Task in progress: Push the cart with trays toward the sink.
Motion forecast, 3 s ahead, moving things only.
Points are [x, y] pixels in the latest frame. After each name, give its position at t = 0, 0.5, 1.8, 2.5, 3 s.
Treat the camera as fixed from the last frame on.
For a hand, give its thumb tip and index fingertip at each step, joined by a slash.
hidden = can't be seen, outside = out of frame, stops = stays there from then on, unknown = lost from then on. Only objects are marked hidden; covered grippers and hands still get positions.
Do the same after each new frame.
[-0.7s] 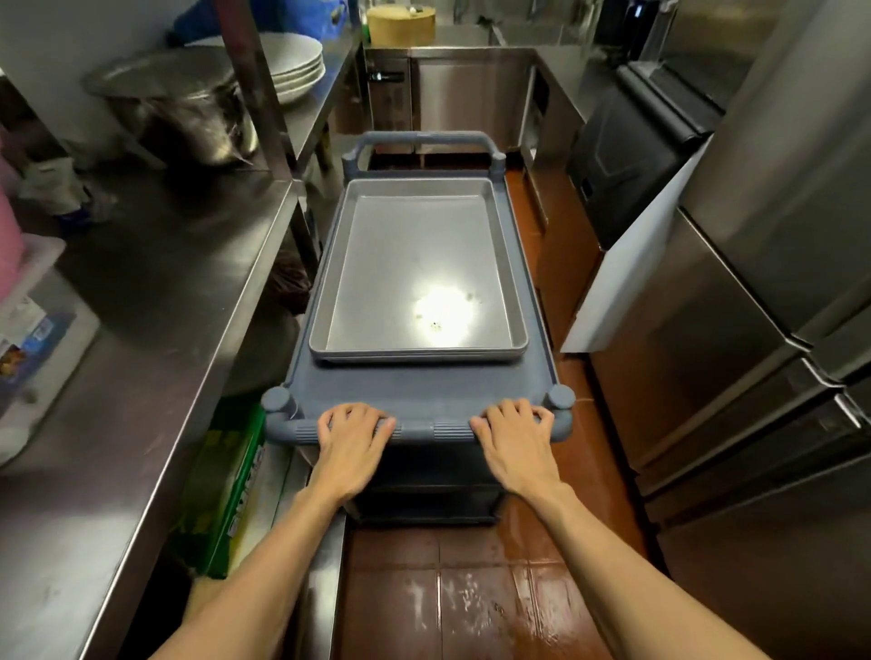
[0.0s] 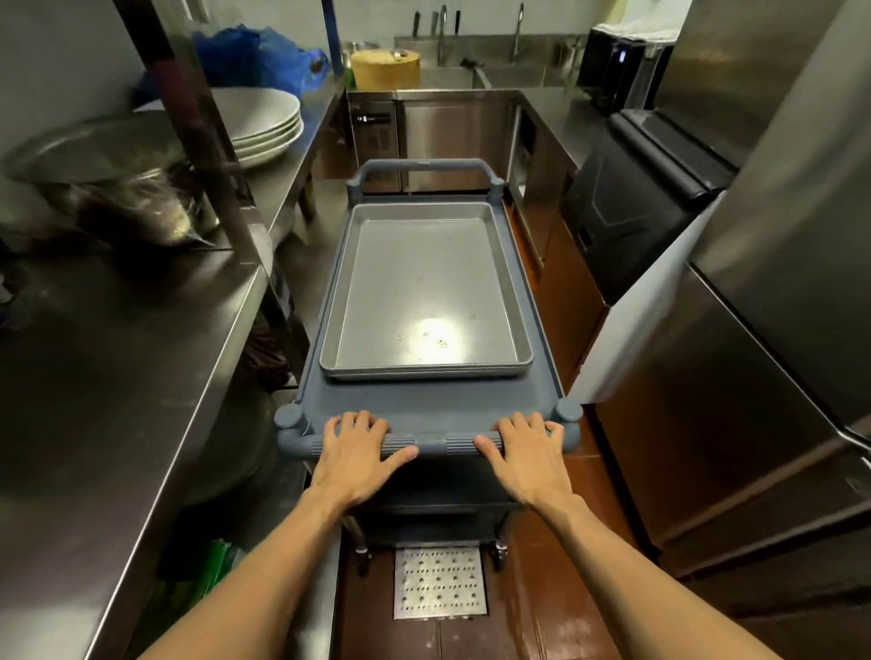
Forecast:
blue-grey utility cart with metal trays: [427, 324] [448, 234] [470, 106] [473, 84] [480, 79]
left hand: [416, 446]/[389, 437] [436, 317]/[406, 326] [461, 140]/[447, 158] [466, 116]/[456, 128] [477, 108]/[465, 124]
right hand: [481, 434]/[496, 437] [487, 312]/[500, 322] [492, 146]/[500, 158] [492, 113]/[498, 125] [502, 112]/[508, 121]

